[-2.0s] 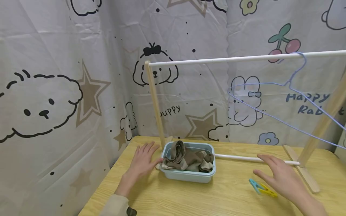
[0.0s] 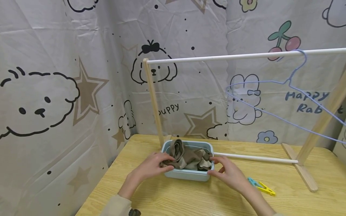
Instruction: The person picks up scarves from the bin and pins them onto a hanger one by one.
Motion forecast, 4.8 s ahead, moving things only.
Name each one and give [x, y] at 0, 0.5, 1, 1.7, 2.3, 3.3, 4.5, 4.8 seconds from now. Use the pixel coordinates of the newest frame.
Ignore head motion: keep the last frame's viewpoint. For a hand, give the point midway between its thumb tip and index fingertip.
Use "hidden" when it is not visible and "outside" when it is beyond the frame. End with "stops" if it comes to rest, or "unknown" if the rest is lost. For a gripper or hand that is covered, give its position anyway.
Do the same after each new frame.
brown plaid scarf: [187, 158] [187, 157] [188, 157] [191, 155] [193, 156] [190, 141] [188, 153] [188, 153]
left hand: [174, 163] [175, 155] [176, 157] [195, 152] [194, 148] [181, 117] [204, 161] [202, 156]

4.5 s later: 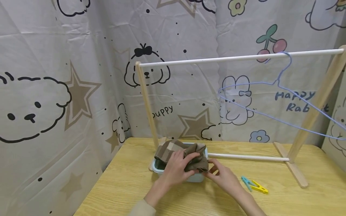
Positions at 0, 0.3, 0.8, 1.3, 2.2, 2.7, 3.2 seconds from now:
brown plaid scarf: [182, 154] [182, 154] [180, 147] [176, 138] [153, 109] [142, 116] [135, 122]
left hand: [198, 161] [196, 157] [180, 134] [168, 108] [138, 61] [120, 65] [111, 73]
right hand: [202, 166] [202, 166] [202, 165] [203, 166] [203, 162] [219, 152] [244, 138]

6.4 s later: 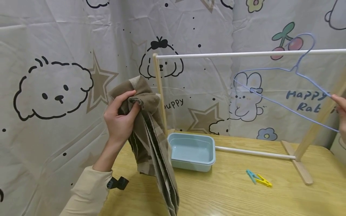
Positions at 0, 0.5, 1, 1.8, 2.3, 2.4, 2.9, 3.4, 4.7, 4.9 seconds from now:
brown plaid scarf: [152, 139] [158, 140] [166, 138] [185, 142] [196, 148] [197, 149] [202, 150] [208, 152] [215, 157] [217, 157]
light blue wire hanger: hidden [270, 81] [247, 90] [222, 86] [216, 87] [215, 88] [213, 88] [206, 92] [219, 97] [223, 96]
left hand: [138, 97] [148, 99] [155, 95] [189, 98] [203, 105] [203, 106] [211, 106] [216, 96] [210, 113] [206, 126]

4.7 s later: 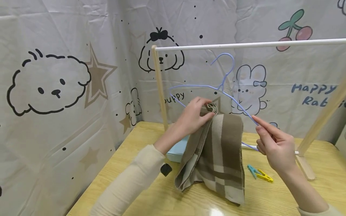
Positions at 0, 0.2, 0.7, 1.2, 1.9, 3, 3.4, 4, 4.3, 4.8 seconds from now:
brown plaid scarf: [215, 153] [218, 153] [215, 153] [220, 162] [214, 161] [220, 162] [224, 164] [227, 169] [232, 168] [234, 173]
light blue wire hanger: [221, 91] [225, 91] [217, 94] [220, 98] [210, 101] [215, 101] [219, 98] [216, 104] [219, 105] [215, 106]
left hand: [211, 108] [206, 122] [204, 116] [200, 119] [218, 122] [205, 123] [199, 129] [192, 115] [173, 103] [179, 121]
right hand: [253, 123] [256, 123] [252, 129] [256, 131] [247, 134] [255, 133] [262, 131] [266, 132] [271, 132] [271, 130]

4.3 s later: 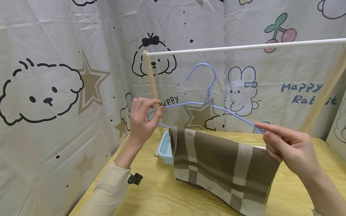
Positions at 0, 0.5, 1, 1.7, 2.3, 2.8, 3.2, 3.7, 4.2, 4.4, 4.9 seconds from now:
brown plaid scarf: [223, 168] [226, 172] [208, 170] [195, 165] [190, 162] stops
light blue wire hanger: [208, 106] [206, 108] [208, 106] [198, 112] [188, 107] [189, 109] [188, 109] [188, 109] [188, 110] [189, 110] [190, 108]
turquoise clothespin: [247, 171] [247, 171] [247, 171] [247, 171] [247, 171] [247, 171] [247, 171] [246, 169] [245, 171] [244, 166] [244, 150]
left hand: [164, 106] [172, 124] [162, 125] [151, 125] [146, 125] [148, 126] stops
right hand: [258, 130] [259, 129] [259, 126] [247, 128] [246, 141] [242, 153] [243, 162] [246, 170] [246, 171] [245, 166] [246, 151]

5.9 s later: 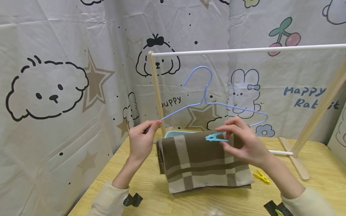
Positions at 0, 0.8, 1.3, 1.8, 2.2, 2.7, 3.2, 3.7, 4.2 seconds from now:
brown plaid scarf: [203, 163] [209, 161] [211, 164] [209, 164] [209, 164] [200, 162] [200, 162] [198, 160] [197, 160]
light blue wire hanger: [204, 103] [210, 101] [216, 104] [218, 106] [214, 104] [203, 107] [201, 108] [197, 107] [195, 108]
turquoise clothespin: [215, 138] [189, 132] [182, 135] [180, 139] [176, 139] [169, 141] [168, 143] [166, 141] [163, 142]
left hand: [162, 124] [167, 123] [171, 124] [173, 125] [170, 124] [163, 126] [161, 128] [157, 128] [156, 128]
right hand: [218, 136] [191, 130] [182, 133] [177, 134] [179, 133] [203, 138] [225, 147] [241, 155] [248, 159]

